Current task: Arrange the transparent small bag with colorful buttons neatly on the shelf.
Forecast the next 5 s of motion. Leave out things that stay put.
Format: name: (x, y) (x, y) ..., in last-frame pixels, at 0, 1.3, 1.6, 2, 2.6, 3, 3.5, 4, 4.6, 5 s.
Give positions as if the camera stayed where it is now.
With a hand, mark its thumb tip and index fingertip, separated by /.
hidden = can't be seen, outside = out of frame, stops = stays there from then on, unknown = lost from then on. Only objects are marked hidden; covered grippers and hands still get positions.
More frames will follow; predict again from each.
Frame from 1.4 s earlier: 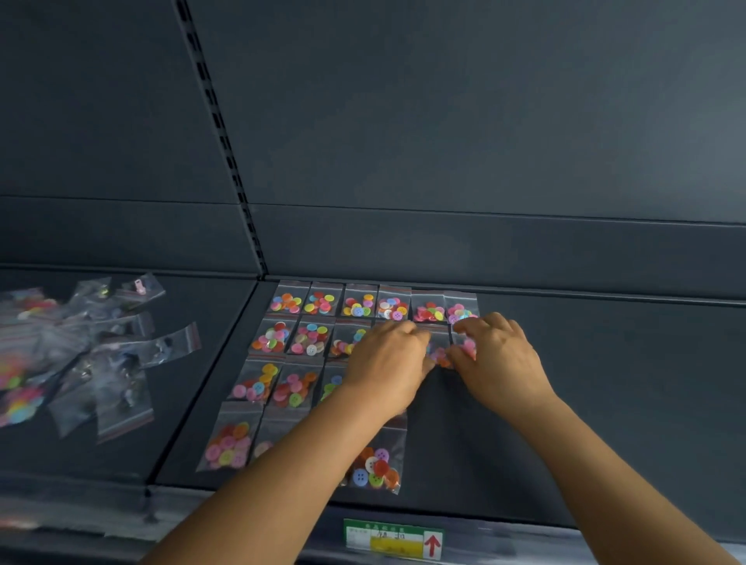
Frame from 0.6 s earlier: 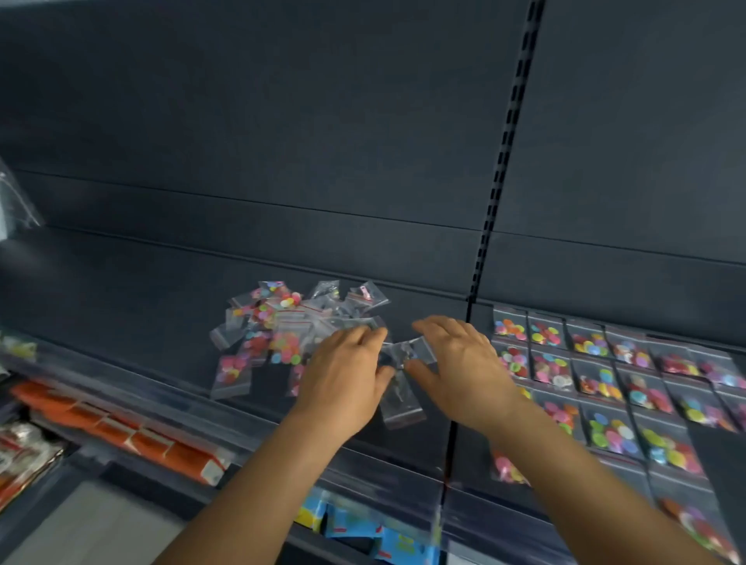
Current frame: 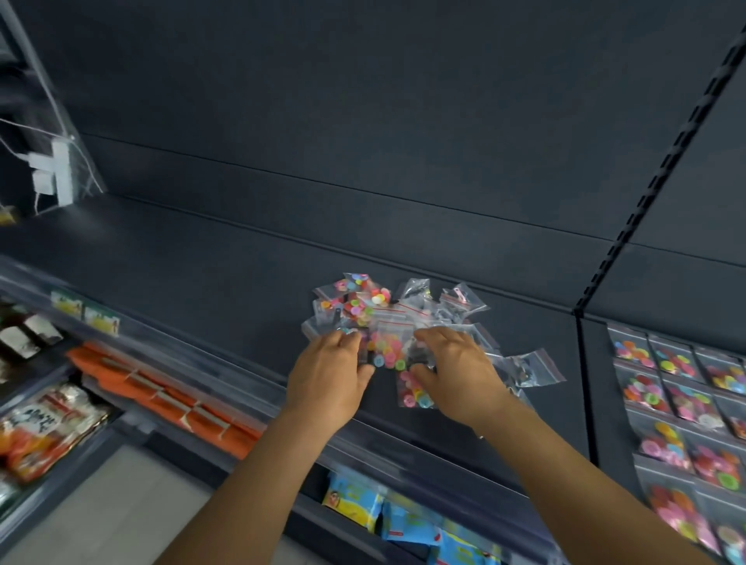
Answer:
small clear bag of colorful buttons: hidden (451, 316) (578, 343) outside outside outside outside outside stops
small clear bag of colorful buttons: (388, 343) (485, 333) (617, 363) outside outside outside outside outside outside outside
left hand: (374, 356)/(360, 322) (468, 327)/(472, 309) (577, 337)/(596, 334) outside outside outside outside outside (534, 380)/(526, 330) (407, 350)/(403, 314)
right hand: (411, 363)/(414, 325) (489, 311)/(487, 321) (627, 338)/(624, 346) outside outside outside outside outside (543, 390)/(542, 339) (433, 360)/(432, 321)

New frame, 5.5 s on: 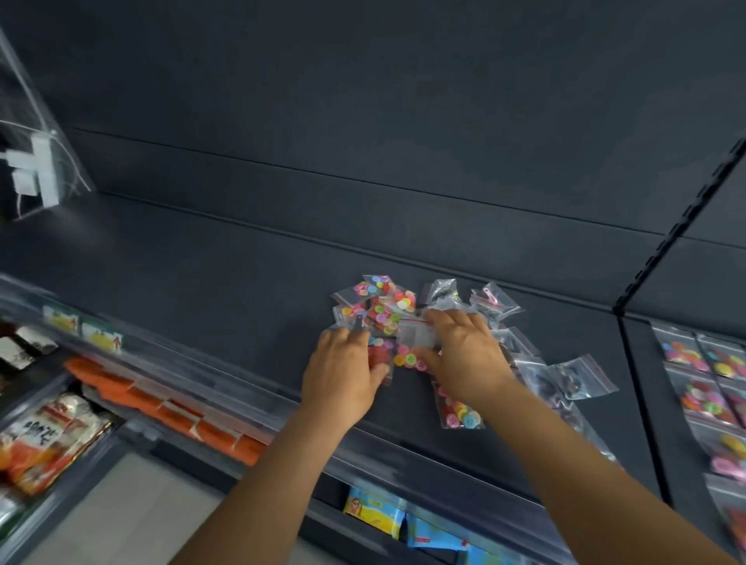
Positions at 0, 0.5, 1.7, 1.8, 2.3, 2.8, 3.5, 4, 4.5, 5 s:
small clear bag of colorful buttons: (380, 353) (385, 357) outside outside outside outside outside outside hidden hidden
small clear bag of colorful buttons: (413, 347) (413, 345) outside outside outside outside outside outside stops
left hand: (388, 357)/(368, 326) (379, 353)/(382, 339) outside/(742, 317) outside outside outside outside outside outside (599, 401)/(573, 346)
right hand: (417, 345)/(426, 305) (424, 330)/(422, 320) outside outside outside outside outside outside outside (621, 410)/(615, 349)

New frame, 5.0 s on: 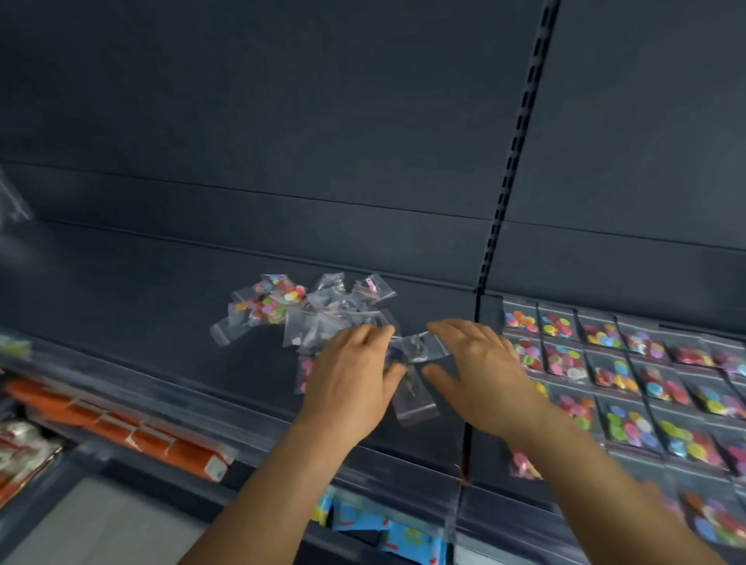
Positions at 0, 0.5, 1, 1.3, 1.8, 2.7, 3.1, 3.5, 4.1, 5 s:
small clear bag of colorful buttons: (268, 311) (268, 311) (268, 311) (268, 311) (252, 310) (349, 283) (516, 299) (710, 328) outside outside
small clear bag of colorful buttons: (291, 294) (291, 294) (291, 294) (291, 294) (291, 307) (400, 283) (539, 309) (698, 327) outside outside
left hand: (403, 355)/(391, 314) (279, 321)/(274, 288) (260, 316)/(267, 311) (260, 323)/(244, 298) (253, 316)/(248, 308) (356, 276)/(355, 279) (521, 280)/(508, 290) (694, 297)/(691, 308) outside outside
right hand: (420, 361)/(426, 313) (311, 325)/(314, 296) (276, 317)/(277, 319) (273, 313)/(257, 290) (277, 303)/(274, 301) (394, 267)/(391, 274) (554, 280)/(548, 302) (722, 311)/(718, 326) outside outside

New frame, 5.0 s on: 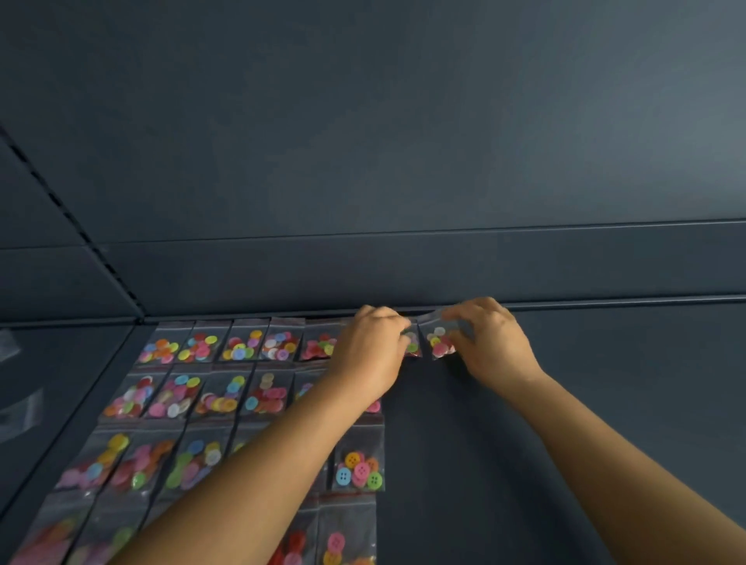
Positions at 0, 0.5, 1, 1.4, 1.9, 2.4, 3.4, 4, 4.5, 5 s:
small clear bag of colorful buttons: (410, 338) (405, 338) (404, 337) (400, 338) stops
left hand: (404, 328)/(407, 314) (393, 348)/(406, 331) (400, 346)/(401, 330) (311, 353)/(299, 309) outside outside outside outside outside outside
right hand: (454, 330)/(442, 313) (433, 339)/(427, 332) (425, 340)/(425, 336) (321, 361)/(329, 313) outside outside outside outside outside (22, 481)/outside

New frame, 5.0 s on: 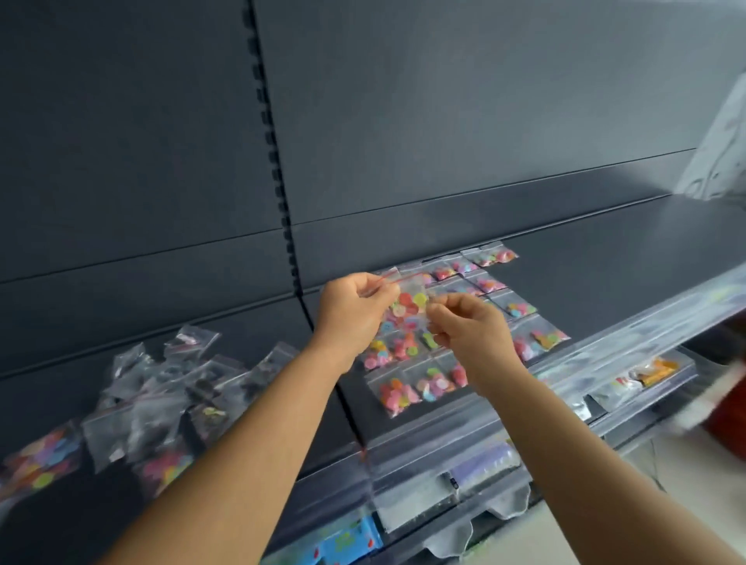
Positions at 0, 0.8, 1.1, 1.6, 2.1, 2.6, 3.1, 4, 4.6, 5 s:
small clear bag of colorful buttons: (394, 298) (534, 248) (528, 252) (514, 261) (516, 270) (512, 271) (519, 269) stops
small clear bag of colorful buttons: (414, 303) (560, 265) (550, 255) (539, 255) (536, 262) (532, 261) (541, 260) stops
left hand: (396, 285)/(394, 293) (543, 264)/(539, 263) (528, 256)/(530, 256) (511, 260)/(496, 256) (511, 272)/(505, 262) (514, 272)/(500, 271) (511, 269)/(494, 258) (270, 383)/(236, 351) (52, 496)/outside outside
right hand: (428, 307)/(425, 313) (551, 252)/(552, 255) (545, 245)/(540, 251) (539, 252)/(535, 253) (529, 267)/(522, 271) (521, 264)/(513, 269) (515, 269)/(502, 257) (288, 382)/(270, 337) (104, 458)/(71, 428) (19, 486)/outside

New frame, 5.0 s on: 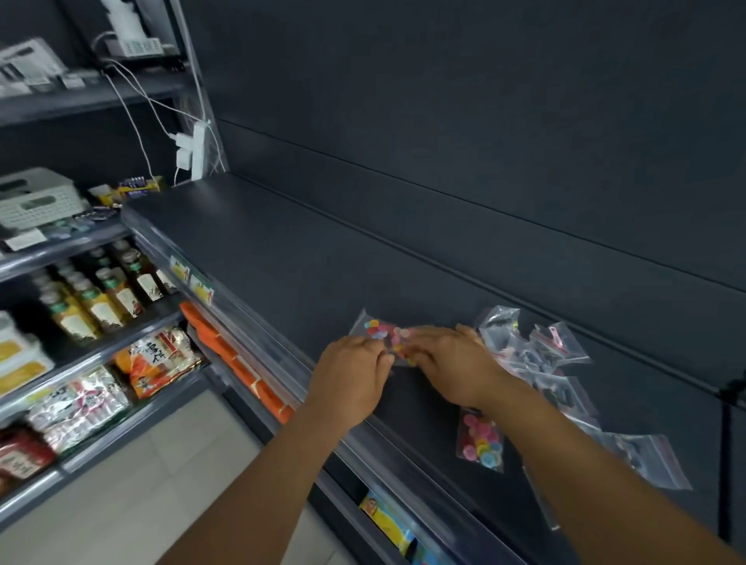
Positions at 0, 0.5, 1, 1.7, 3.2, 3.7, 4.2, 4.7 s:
small clear bag of colorful buttons: (373, 330) (371, 326) (389, 310) (643, 390) outside outside outside outside
small clear bag of colorful buttons: (403, 340) (408, 344) (417, 324) (699, 441) hidden hidden hidden hidden
left hand: (388, 351)/(381, 359) (378, 327)/(356, 316) (384, 314)/(378, 293) (651, 398)/(662, 399) unknown
right hand: (412, 349)/(399, 343) (420, 337)/(425, 324) (420, 314)/(422, 298) (697, 387)/(689, 389) unknown

